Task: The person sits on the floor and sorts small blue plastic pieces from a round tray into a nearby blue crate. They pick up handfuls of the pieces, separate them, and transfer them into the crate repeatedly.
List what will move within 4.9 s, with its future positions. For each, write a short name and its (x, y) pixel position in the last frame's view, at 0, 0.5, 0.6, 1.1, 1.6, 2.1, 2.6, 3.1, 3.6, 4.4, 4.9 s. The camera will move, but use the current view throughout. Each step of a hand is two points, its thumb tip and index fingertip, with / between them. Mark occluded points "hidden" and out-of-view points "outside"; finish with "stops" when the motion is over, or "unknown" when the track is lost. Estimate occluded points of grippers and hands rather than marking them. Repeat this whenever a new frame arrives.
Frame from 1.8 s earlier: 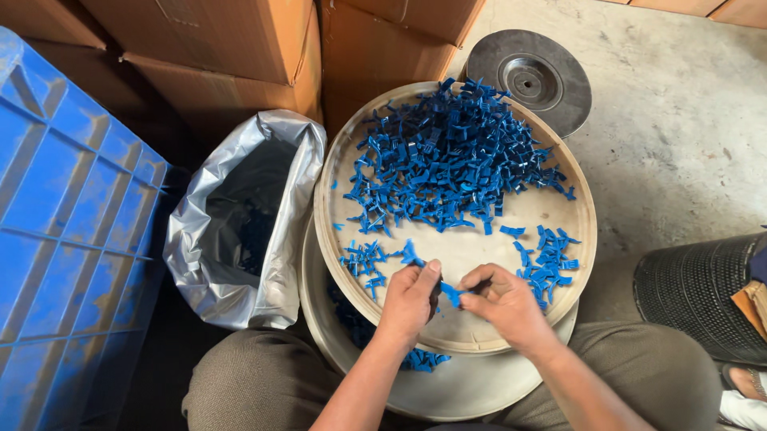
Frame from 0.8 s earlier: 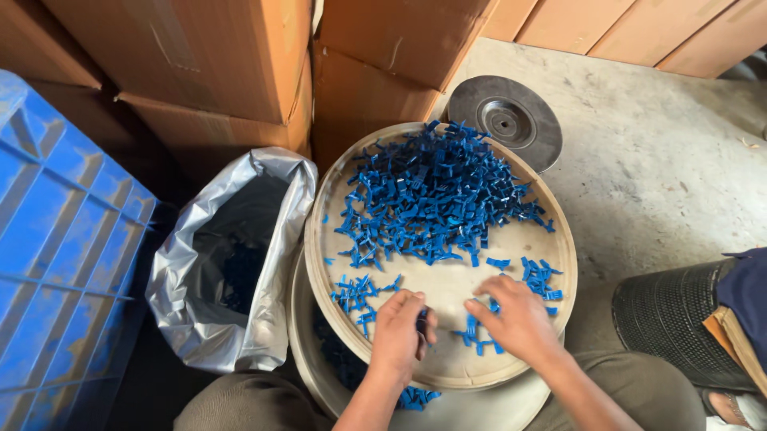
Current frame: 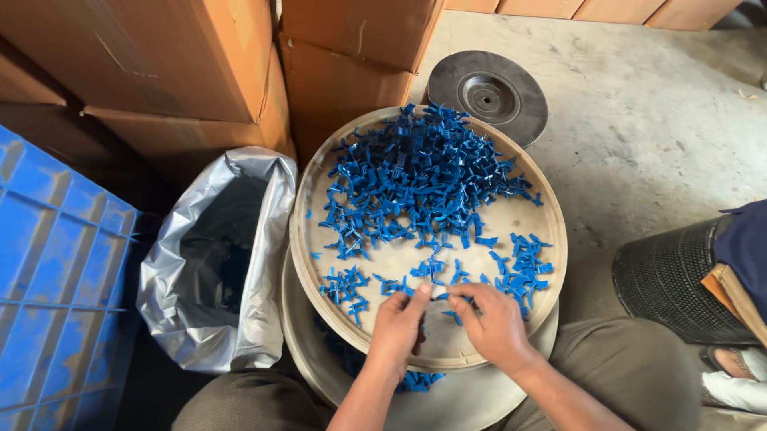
handful of blue plastic pieces: hidden hidden hidden hidden (408, 291) (402, 297) (419, 313) (416, 306) (413, 300) hidden hidden
left hand: (423, 288)/(419, 312) (430, 320)/(419, 325) (435, 338)/(428, 340) (415, 294)/(422, 310) (422, 294)/(415, 288) (428, 293)/(414, 298) (454, 323)/(435, 316) (459, 318)/(445, 331) (428, 298)/(427, 306) unknown
right hand: (453, 299)/(453, 290) (458, 313)/(457, 302) (453, 328)/(450, 306) (448, 316)/(449, 284) (457, 276)/(460, 267) (478, 288)/(470, 278) (477, 317)/(465, 303) (472, 338)/(468, 329) (449, 314)/(463, 301) (526, 316)/(527, 315) unknown

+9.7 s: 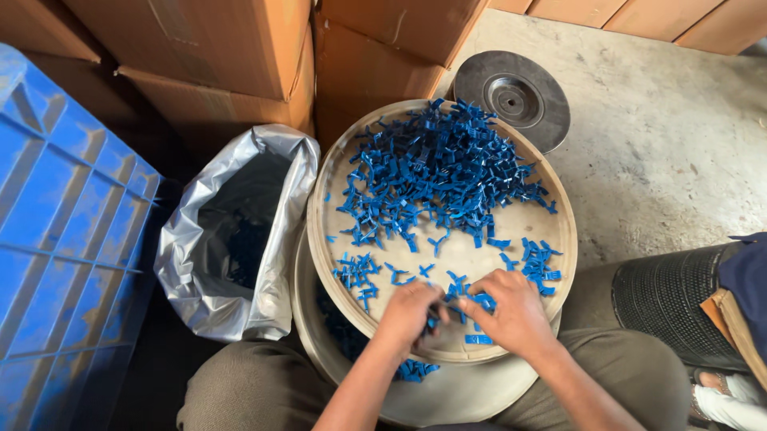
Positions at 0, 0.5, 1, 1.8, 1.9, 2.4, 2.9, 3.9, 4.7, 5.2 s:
handful of blue plastic pieces: (433, 317) (404, 292) (374, 281) hidden hidden hidden hidden hidden hidden hidden
small cluster of blue plastic pieces: (357, 273) (357, 273) (357, 273) (357, 273) (357, 273) hidden hidden (337, 219) (338, 243) (338, 255)
left hand: (438, 292)/(443, 308) (387, 258)/(401, 268) (350, 247)/(370, 253) (220, 202)/(205, 197) (276, 215)/(259, 201) (370, 298)/(382, 264) (371, 278)/(378, 270) (344, 196)/(344, 203) unknown
right hand: (465, 302)/(474, 292) (436, 279)/(444, 276) (417, 303)/(416, 276) (455, 323)/(453, 304) (455, 324)/(453, 306) (518, 332)/(518, 319) (486, 341)/(485, 330) (357, 291)/(351, 270) unknown

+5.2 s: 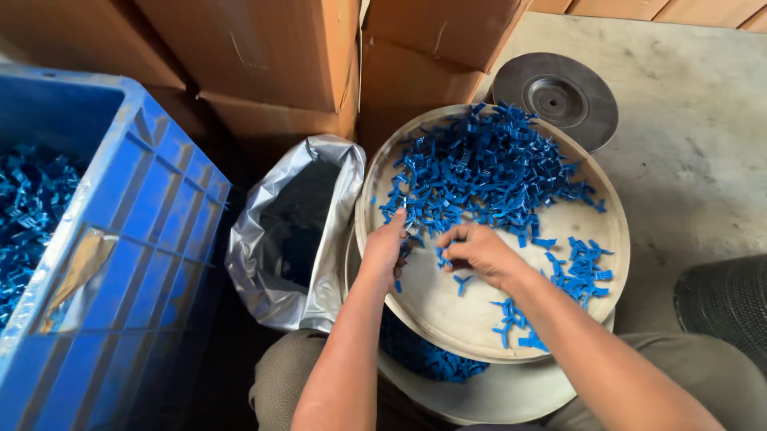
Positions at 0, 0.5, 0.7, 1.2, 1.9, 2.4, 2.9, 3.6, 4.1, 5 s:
small cluster of blue plastic pieces: (404, 248) (413, 216) (405, 215) (432, 226) hidden hidden hidden hidden hidden hidden
left hand: (398, 211)/(403, 236) (406, 189)/(415, 204) (401, 186)/(411, 201) (419, 187)/(441, 206) (303, 198)/(279, 194) (443, 233)/(439, 186) (472, 268)/(470, 251) (480, 283)/(472, 274) (491, 292)/(482, 281) (498, 299)/(495, 302)
right hand: (442, 251)/(435, 243) (442, 257)/(440, 244) (429, 272)/(426, 258) (450, 238)/(445, 220) (551, 304)/(548, 295) (463, 256)/(450, 215) (563, 283)/(558, 274) (561, 289)/(567, 285) (522, 282)/(521, 263) (564, 305)/(558, 288)

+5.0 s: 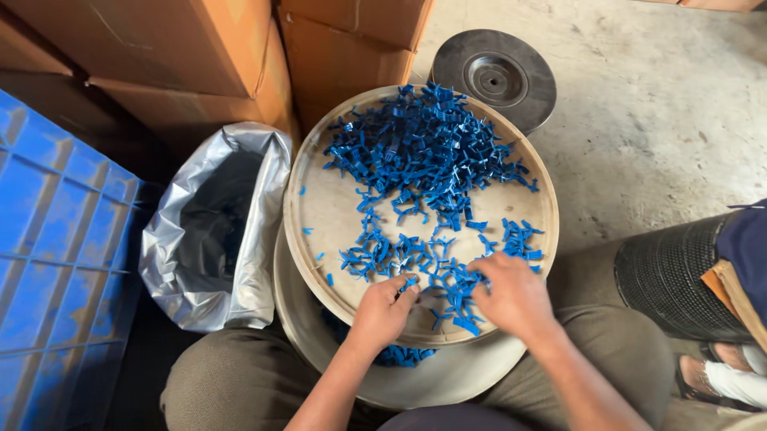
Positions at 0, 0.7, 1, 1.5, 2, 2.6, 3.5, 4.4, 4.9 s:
handful of blue plastic pieces: (407, 285) hidden hidden hidden hidden hidden (390, 291) (365, 270) hidden
left hand: (415, 287)/(414, 290) (408, 275)/(409, 281) (410, 277)/(407, 275) (410, 281)/(396, 290) (414, 292)/(408, 305) (406, 271)/(401, 277) (394, 270)/(386, 276) (386, 260)/(383, 263) (391, 262)/(387, 267)
right hand: (477, 286)/(471, 270) (432, 268)/(439, 254) (440, 267)/(442, 258) (423, 305)/(425, 295) (446, 273)/(446, 267) (440, 270)/(441, 260) (423, 252)/(424, 244) (453, 269)/(444, 257) (416, 274)/(410, 251)

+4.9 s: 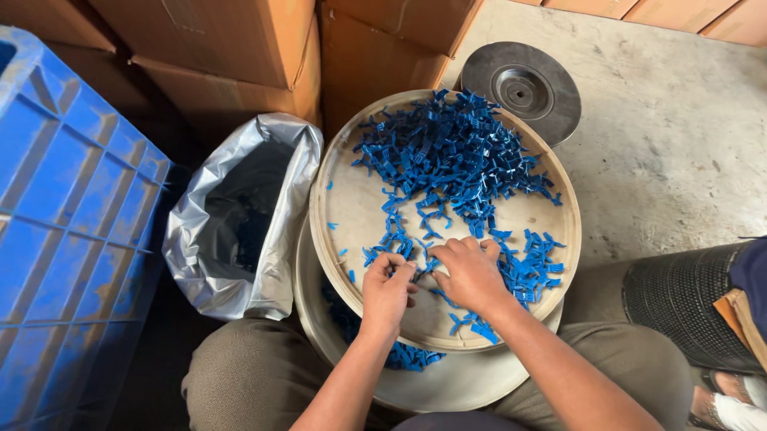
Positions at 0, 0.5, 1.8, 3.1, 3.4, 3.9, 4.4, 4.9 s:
handful of blue plastic pieces: hidden hidden (397, 277) (395, 276) (378, 271) (383, 269) (385, 272) (421, 299)
left hand: (412, 264)/(408, 269) (429, 266)/(427, 270) (400, 250)/(399, 246) (382, 245)/(397, 251) (363, 243)/(369, 246) (379, 247)/(378, 250) (379, 246)/(378, 249) (438, 266)/(437, 285)
right hand: (435, 278)/(430, 255) (443, 276)/(449, 265) (439, 242)/(431, 231) (440, 251)/(437, 238) (424, 255)/(427, 236) (461, 255)/(459, 247) (421, 273)/(431, 271) (446, 281)/(449, 273)

